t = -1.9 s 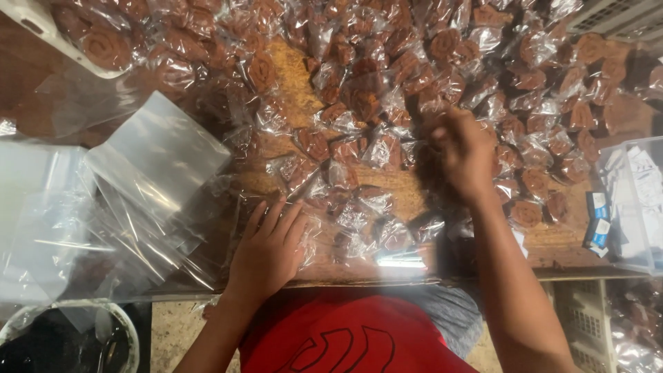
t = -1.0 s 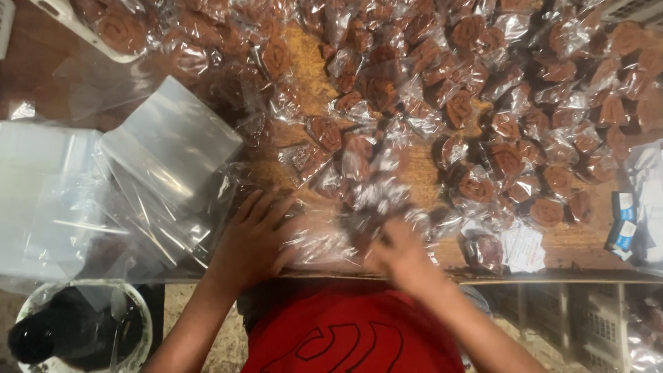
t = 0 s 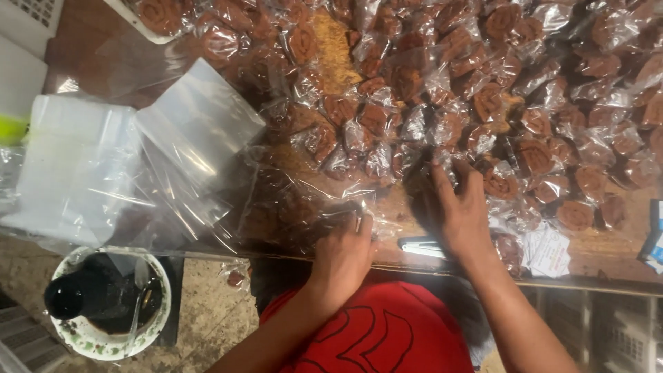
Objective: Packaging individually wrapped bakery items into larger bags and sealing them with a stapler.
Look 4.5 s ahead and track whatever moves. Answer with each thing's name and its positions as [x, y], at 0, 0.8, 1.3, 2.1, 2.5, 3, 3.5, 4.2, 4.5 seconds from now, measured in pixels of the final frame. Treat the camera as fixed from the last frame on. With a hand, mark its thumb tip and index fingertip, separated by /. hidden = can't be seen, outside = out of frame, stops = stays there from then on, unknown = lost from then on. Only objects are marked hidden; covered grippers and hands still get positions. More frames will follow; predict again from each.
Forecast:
clear plastic packaging bag: [316, 212] [316, 216] [314, 220] [322, 217] [324, 224] [327, 228] [326, 227] [336, 225] [340, 218]
wrapped chocolate roll slice: [337, 216] [307, 205] [307, 205] [319, 197] hidden hidden hidden hidden hidden
wrapped chocolate roll slice: [443, 171] [383, 242] [338, 235] [333, 234] hidden hidden hidden hidden hidden
left hand: [381, 248]/[368, 225] [364, 257]/[374, 217] [370, 273]/[392, 241] [375, 271]/[398, 255] [342, 236]/[311, 192] [344, 236]/[314, 194] [340, 237]/[314, 192] [341, 235]/[319, 192] [345, 233]/[320, 193]
right hand: [420, 187]/[422, 161] [376, 249]/[370, 238] [356, 237]/[345, 218] [357, 242]/[346, 229] [328, 217]/[336, 206] [334, 237]/[325, 223] [333, 240]/[325, 214] [447, 236]/[423, 238] [520, 79]/[527, 73]

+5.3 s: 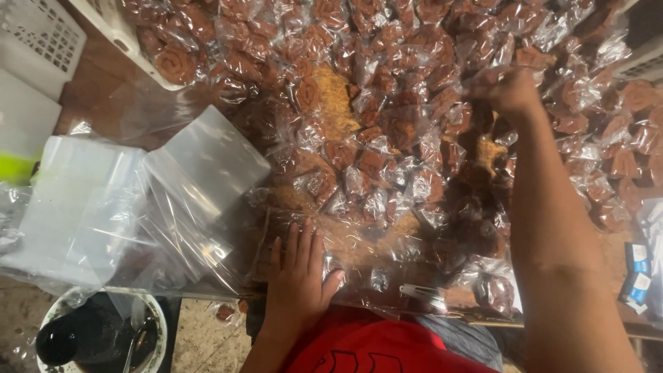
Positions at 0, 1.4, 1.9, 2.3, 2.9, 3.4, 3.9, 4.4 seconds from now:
clear plastic packaging bag: [342, 259] [342, 259] [342, 259] [342, 259] [325, 254] stops
wrapped chocolate roll slice: hidden [503, 157] [488, 159] [467, 160] [396, 261] [388, 251] [354, 248] [356, 249]
wrapped chocolate roll slice: hidden [464, 177] [464, 177] [444, 181] [422, 252] [491, 263] [436, 294] [383, 266]
left hand: [342, 272]/[318, 234] [342, 274]/[319, 236] [341, 273]/[319, 236] [405, 317]/[406, 280] [393, 236]/[398, 220] [411, 296]/[430, 285] [371, 287]/[387, 234] [378, 306]/[404, 254]
right hand: [482, 83]/[491, 85] [512, 159]/[508, 148] [442, 189]/[453, 166] [442, 182]/[454, 166] [376, 272]/[399, 238] [484, 248]/[501, 224] [417, 280]/[409, 251] [388, 256]/[386, 277]

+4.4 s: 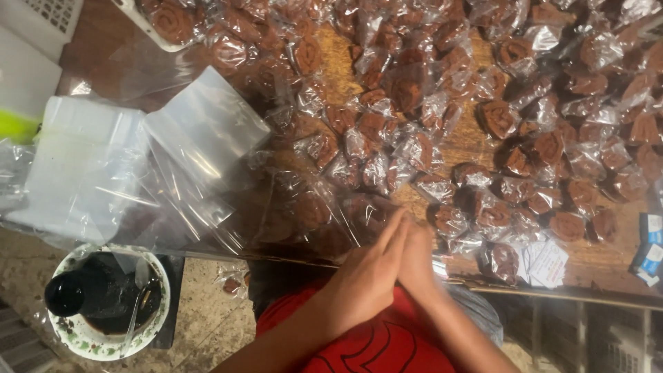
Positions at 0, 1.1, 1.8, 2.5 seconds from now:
clear plastic packaging bag: [331, 218] [337, 214] [363, 226] [363, 226]
left hand: [379, 267]/[406, 214] [355, 209]/[350, 165] [384, 251]/[380, 196] [382, 256]/[381, 201]
right hand: [391, 222]/[389, 242] [374, 211]/[373, 199] [384, 236]/[383, 204] [392, 222]/[390, 206]

